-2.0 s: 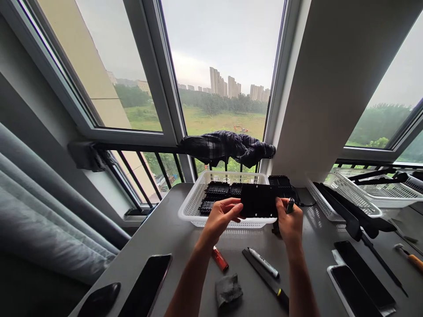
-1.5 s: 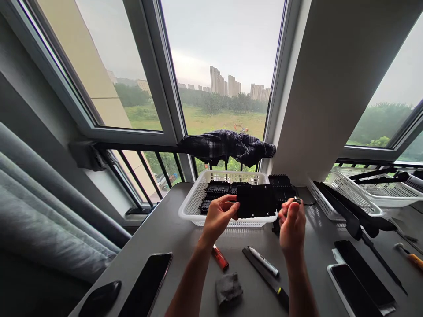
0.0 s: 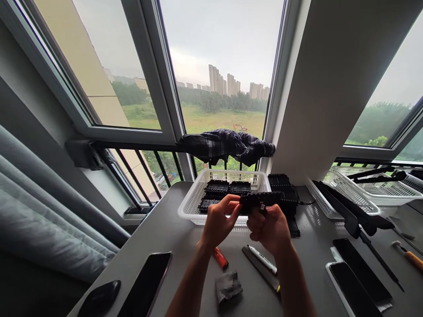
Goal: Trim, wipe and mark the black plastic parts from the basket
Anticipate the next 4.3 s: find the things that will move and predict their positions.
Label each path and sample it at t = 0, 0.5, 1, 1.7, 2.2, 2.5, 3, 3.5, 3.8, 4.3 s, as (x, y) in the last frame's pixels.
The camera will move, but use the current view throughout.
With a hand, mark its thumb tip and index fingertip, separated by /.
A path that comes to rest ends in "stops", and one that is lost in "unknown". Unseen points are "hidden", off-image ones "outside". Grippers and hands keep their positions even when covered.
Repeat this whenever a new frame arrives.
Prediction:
black plastic part: (260, 201) (257, 200) (263, 202) (251, 197) (255, 205) (253, 207) (253, 202) (254, 204) (253, 204) (247, 198)
green lighter: (262, 210) (280, 205) (258, 212) (282, 206) (285, 206) (281, 207) (257, 217) (257, 215) (258, 213) (284, 205)
left hand: (246, 208)/(242, 203) (244, 207)/(238, 201) (247, 208)/(246, 203) (247, 211)/(235, 196) (246, 206)/(246, 197) (245, 208)/(243, 199) (243, 210)/(242, 202) (242, 212)/(245, 205) (242, 211)/(244, 205) (242, 204)/(234, 197)
right hand: (267, 209)/(265, 221) (284, 203)/(283, 216) (261, 211)/(260, 223) (265, 200)/(276, 210) (268, 201)/(275, 210) (266, 202)/(276, 212) (258, 210)/(256, 223) (259, 210)/(259, 220) (261, 208)/(259, 220) (276, 202)/(277, 213)

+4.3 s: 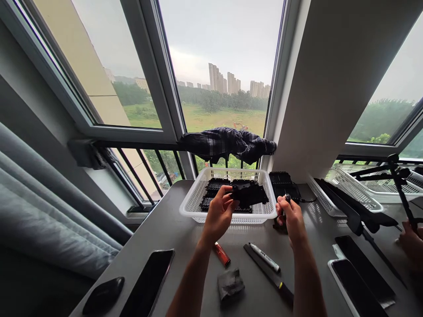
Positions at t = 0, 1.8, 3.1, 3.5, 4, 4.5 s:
black plastic part: (249, 195) (259, 198) (258, 236) (259, 240) (250, 231) (252, 234)
green lighter: (286, 202) hidden (255, 266) (254, 265) (259, 258) (265, 256)
left hand: (243, 201)/(235, 193) (249, 215)/(243, 200) (245, 252)/(240, 235) (246, 254)/(243, 238) (239, 245)/(233, 230) (239, 245)/(234, 231)

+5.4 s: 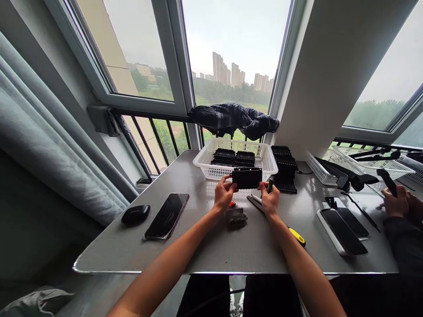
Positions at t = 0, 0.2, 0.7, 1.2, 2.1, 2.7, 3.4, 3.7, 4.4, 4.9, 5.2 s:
left hand: (238, 184)/(234, 177) (238, 184)/(234, 177) (232, 182)/(228, 176) (235, 185)/(232, 177) (236, 184)/(233, 177) (238, 185)/(234, 180) (236, 188)/(234, 187) (236, 191)/(237, 187) (237, 184)/(238, 177) (238, 184)/(234, 180) (237, 184)/(232, 180)
right hand: (261, 182)/(260, 185) (262, 182)/(261, 187) (266, 191)/(267, 190) (264, 188)/(263, 189) (262, 184)/(261, 188) (261, 183)/(261, 187) (268, 179)/(263, 185) (260, 183)/(263, 190) (260, 184)/(261, 185) (261, 185)/(260, 183) (259, 184)/(257, 185)

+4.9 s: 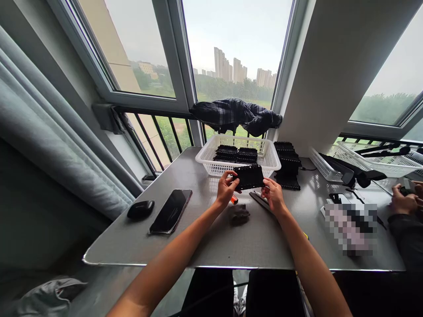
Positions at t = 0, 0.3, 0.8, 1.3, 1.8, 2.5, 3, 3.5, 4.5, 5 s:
black plastic part: (249, 177) (248, 177) (245, 177) (238, 172) (241, 175) (246, 181) (247, 187) stops
metal file with yellow and black handle: (265, 205) (265, 205) (276, 215) (286, 215) (271, 169) (271, 174) (259, 189) stops
left hand: (240, 180)/(236, 177) (239, 180)/(234, 176) (236, 179)/(232, 175) (229, 177)/(223, 173) (234, 179)/(225, 170) (240, 182)/(236, 175) (245, 185)/(240, 179) (242, 182)/(236, 179) stops
right hand: (263, 181)/(263, 180) (261, 180)/(259, 181) (283, 222)/(285, 218) (294, 225)/(289, 231) (275, 175)/(271, 172) (272, 180)/(269, 183) (257, 187)/(264, 194) (259, 185)/(266, 194) stops

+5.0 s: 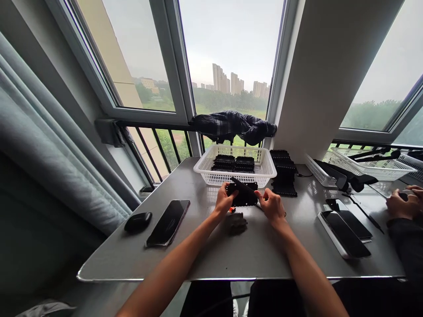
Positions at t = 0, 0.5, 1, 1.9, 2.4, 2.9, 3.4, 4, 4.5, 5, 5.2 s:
metal file with yellow and black handle: (256, 195) (256, 196) (254, 197) (264, 187) (264, 188) (266, 188) (268, 188) (261, 193) (249, 205) (254, 196) (255, 200)
left hand: (238, 191)/(233, 187) (238, 191)/(233, 187) (239, 191)/(234, 188) (245, 197)/(241, 191) (243, 192)/(239, 187) (234, 183)/(237, 183) (244, 193)/(241, 188) (243, 193)/(237, 187) (246, 197)/(238, 194) (244, 195)/(236, 191) (243, 195)/(236, 191)
right hand: (258, 191)/(265, 201) (257, 192)/(263, 201) (255, 193)/(262, 203) (255, 193)/(265, 186) (258, 191)/(259, 197) (257, 191)/(257, 194) (257, 191)/(261, 195) (262, 187)/(257, 201) (246, 199)/(250, 217) (252, 194)/(255, 209) (251, 194)/(254, 211)

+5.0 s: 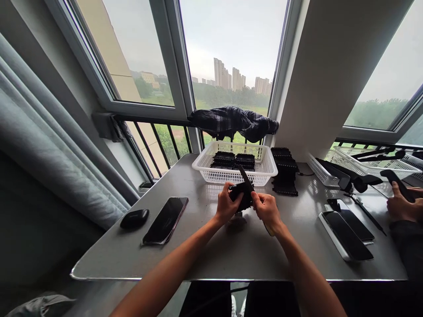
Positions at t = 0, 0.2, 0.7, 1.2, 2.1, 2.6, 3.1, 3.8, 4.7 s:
black plastic part: (242, 195) (241, 195) (242, 195) (239, 193) (240, 193) (232, 189) (241, 189) (245, 191) (241, 189)
metal file with yellow and black handle: (254, 195) (255, 199) (250, 203) (255, 199) (253, 201) (262, 194) (262, 195) (277, 184) (265, 191)
left hand: (243, 194)/(235, 190) (243, 194)/(235, 190) (243, 194)/(235, 190) (241, 192)/(233, 188) (240, 193)/(233, 190) (232, 184)/(221, 178) (237, 188)/(231, 179) (243, 190)/(237, 184) (239, 188)/(232, 182)
right hand: (252, 193)/(255, 209) (251, 193)/(253, 211) (248, 196)/(251, 214) (252, 193)/(255, 211) (249, 195)/(251, 214) (251, 193)/(251, 195) (251, 193)/(253, 198) (279, 185)/(273, 194) (262, 188)/(270, 198)

